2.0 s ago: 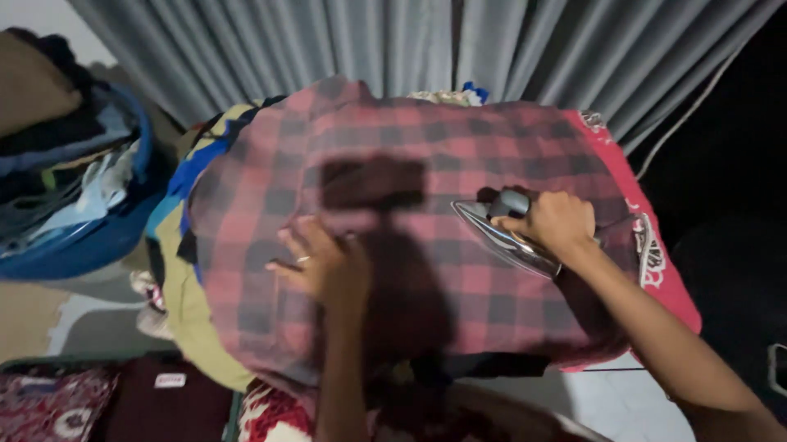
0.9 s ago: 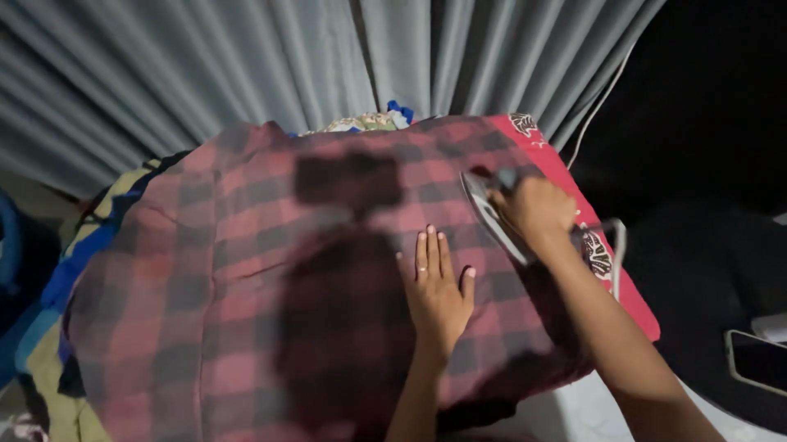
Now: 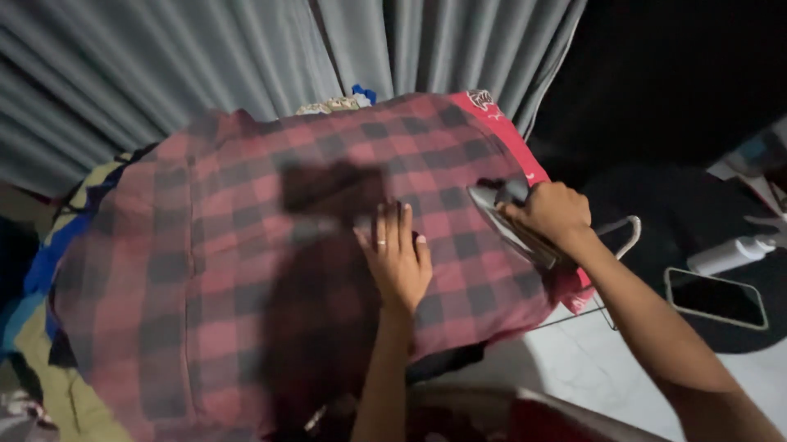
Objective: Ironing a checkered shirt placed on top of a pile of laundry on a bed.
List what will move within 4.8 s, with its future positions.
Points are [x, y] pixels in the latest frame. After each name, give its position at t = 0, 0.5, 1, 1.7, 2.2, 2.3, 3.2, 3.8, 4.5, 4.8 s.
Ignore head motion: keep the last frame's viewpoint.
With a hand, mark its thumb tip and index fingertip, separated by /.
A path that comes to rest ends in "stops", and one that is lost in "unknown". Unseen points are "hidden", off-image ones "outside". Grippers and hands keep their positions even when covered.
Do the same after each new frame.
steel and grey clothes iron: [519, 221] [492, 229] [195, 241] [185, 291] [140, 301] [143, 293] [165, 250] [170, 213] [209, 182] [236, 215]
left hand: [419, 238]/[403, 207] [232, 271]/[196, 243] [56, 321]/outside [31, 320]/[28, 318] [22, 324]/outside [36, 318]/outside [31, 319]/[31, 312] [31, 318]/[28, 311] stops
right hand: [498, 209]/[538, 209] [485, 226]/[534, 206] [170, 253]/[211, 212] [153, 305]/[190, 262] [104, 310]/[146, 261] [110, 301]/[131, 245] [128, 246]/[169, 211] [121, 203]/[165, 167] [177, 172]/[215, 146] [204, 211]/[245, 182]

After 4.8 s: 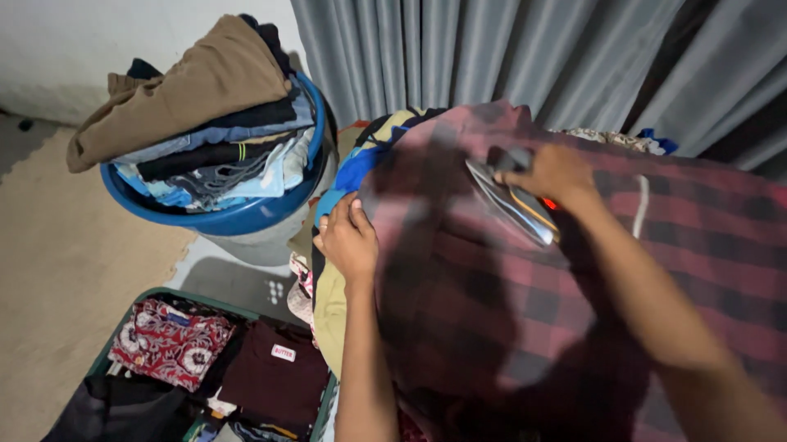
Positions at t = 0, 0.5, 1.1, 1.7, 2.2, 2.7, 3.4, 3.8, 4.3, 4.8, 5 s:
steel and grey clothes iron: [516, 196] [542, 234] [632, 228] [532, 169] [535, 219] [513, 151] [623, 201] [608, 181] [689, 235] [687, 188] [748, 267]
left hand: [356, 204]/[353, 194] [355, 202]/[352, 193] [363, 204]/[354, 191] [451, 203]/[421, 170] [446, 197]/[420, 167] [442, 202]/[421, 168] [527, 219]/[505, 186] [528, 219]/[519, 183] [615, 244]/[599, 204] stops
right hand: [499, 180]/[537, 170] [525, 238]/[564, 213] [608, 231]/[655, 216] [514, 165]/[550, 147] [521, 220]/[544, 188] [495, 141]/[537, 127] [604, 187]/[644, 181] [598, 163]/[629, 151] [673, 220]/[724, 228] [683, 171]/[720, 167] [734, 240]/[786, 247]

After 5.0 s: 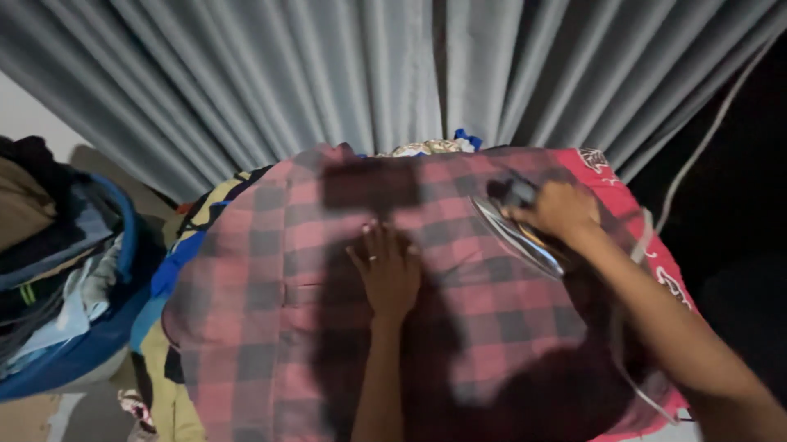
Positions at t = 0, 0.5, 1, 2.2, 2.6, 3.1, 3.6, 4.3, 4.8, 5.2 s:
steel and grey clothes iron: [523, 230] [512, 177] [558, 225] [627, 251] [659, 363] [672, 441] outside outside outside outside
red and black checkered shirt: [406, 295] [406, 295] [406, 295] [406, 295] [406, 295] [406, 295] [406, 295] [406, 295] [406, 295] [442, 285]
left hand: [414, 249]/[390, 222] [466, 258]/[441, 227] [462, 261]/[442, 231] [439, 300]/[416, 267] [401, 376]/[371, 337] [388, 382]/[360, 348] [638, 436]/[632, 356] [625, 417]/[602, 340] [330, 438]/[257, 441] outside
right hand: [501, 212]/[543, 202] [499, 166]/[528, 156] [540, 207]/[578, 202] [599, 222]/[637, 217] [631, 341]/[663, 309] [640, 403]/[660, 361] outside outside outside/[558, 423] outside

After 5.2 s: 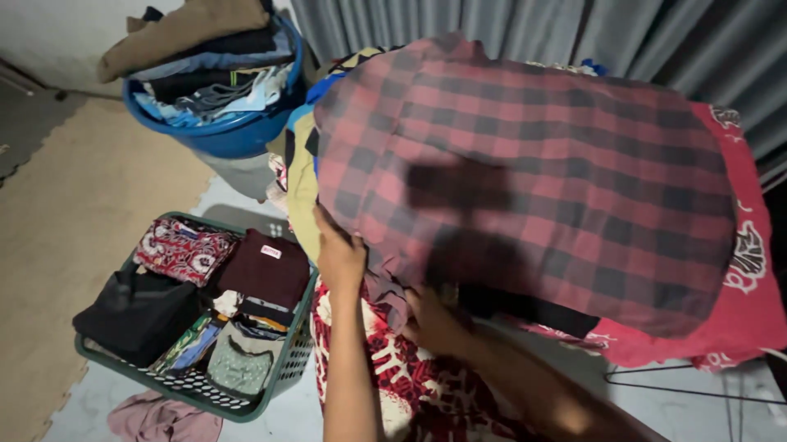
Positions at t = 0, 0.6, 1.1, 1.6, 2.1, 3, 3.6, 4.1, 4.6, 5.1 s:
red and black checkered shirt: [516, 190] [508, 173] [518, 143] [516, 147] [521, 145] [518, 136] [507, 165] stops
left hand: [356, 235]/[307, 209] [323, 215]/[301, 191] [349, 113]/[316, 81] [362, 131]/[341, 121] [356, 122]/[341, 119] [341, 139]/[334, 138] [320, 208]/[316, 205] [319, 219]/[314, 204] [507, 208]/[503, 173] [511, 216]/[508, 182]
right hand: [411, 329]/[409, 301] [487, 268]/[449, 226] [483, 106]/[494, 54] [636, 242]/[644, 230] [710, 163]/[718, 154] [739, 186]/[744, 199] [724, 222]/[740, 226] [722, 212]/[773, 220] [524, 201]/[532, 167] [709, 206]/[725, 189]

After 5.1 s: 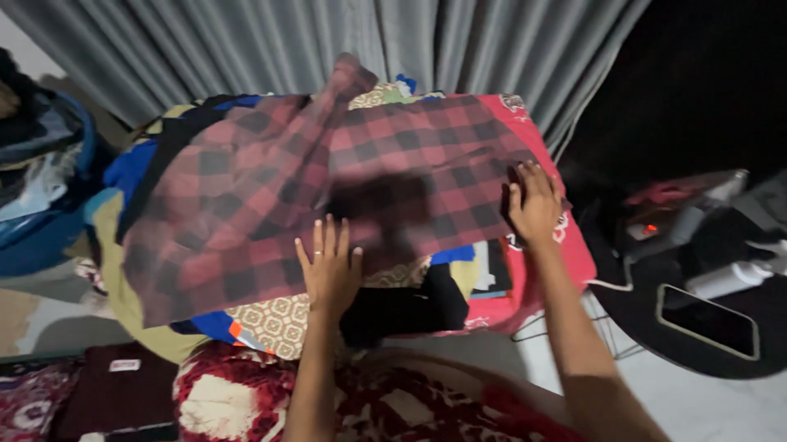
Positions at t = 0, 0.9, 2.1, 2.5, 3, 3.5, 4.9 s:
steel and grey clothes iron: [679, 215] [669, 178] [314, 248] [327, 250] [375, 227] [391, 207] [478, 169]
left hand: [362, 250]/[345, 219] [409, 238]/[391, 210] [304, 260]/[270, 233] [305, 260]/[268, 234] [364, 227]/[330, 201] [373, 228]/[338, 206] [405, 227]/[376, 198]
right hand: [513, 185]/[519, 167] [654, 187]/[672, 185] [332, 237]/[362, 211] [344, 239]/[378, 218] [395, 223]/[432, 211] [395, 194]/[433, 188] [478, 158]/[508, 159]

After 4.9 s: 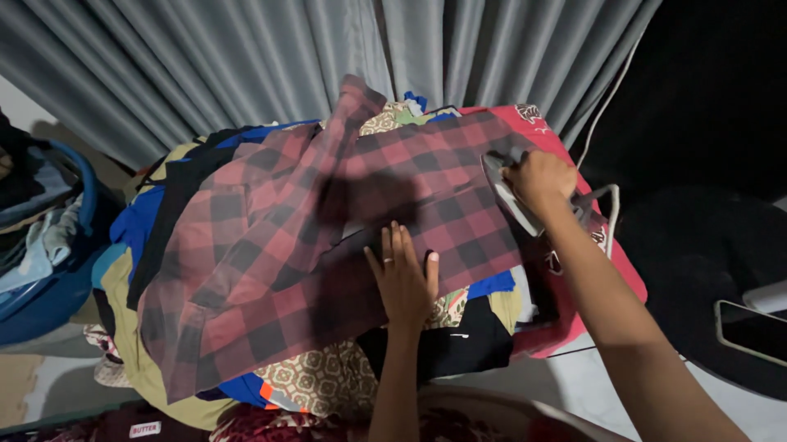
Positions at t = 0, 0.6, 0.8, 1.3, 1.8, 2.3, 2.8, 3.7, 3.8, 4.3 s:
steel and grey clothes iron: [516, 194] [573, 215] [557, 218] [415, 248] [401, 251] [376, 251] [397, 303] [246, 360] [221, 370] [179, 376]
red and black checkered shirt: [357, 233] [357, 233] [357, 233] [357, 233] [357, 233] [357, 233] [355, 247] [341, 252] [343, 254] [337, 248]
left hand: [433, 254]/[400, 226] [432, 255]/[400, 228] [389, 247]/[376, 219] [314, 259]/[333, 239] [312, 249]/[309, 236] [290, 292]/[281, 261] [161, 393]/[125, 402] [161, 393]/[133, 397] [163, 392]/[134, 397] [153, 399]/[121, 415]
right hand: [503, 174]/[534, 172] [561, 195]/[599, 199] [545, 197]/[590, 199] [399, 263]/[414, 227] [385, 266]/[405, 235] [349, 262]/[375, 234] [381, 318]/[394, 268] [219, 382]/[244, 334] [192, 389]/[222, 344] [141, 381]/[176, 346]

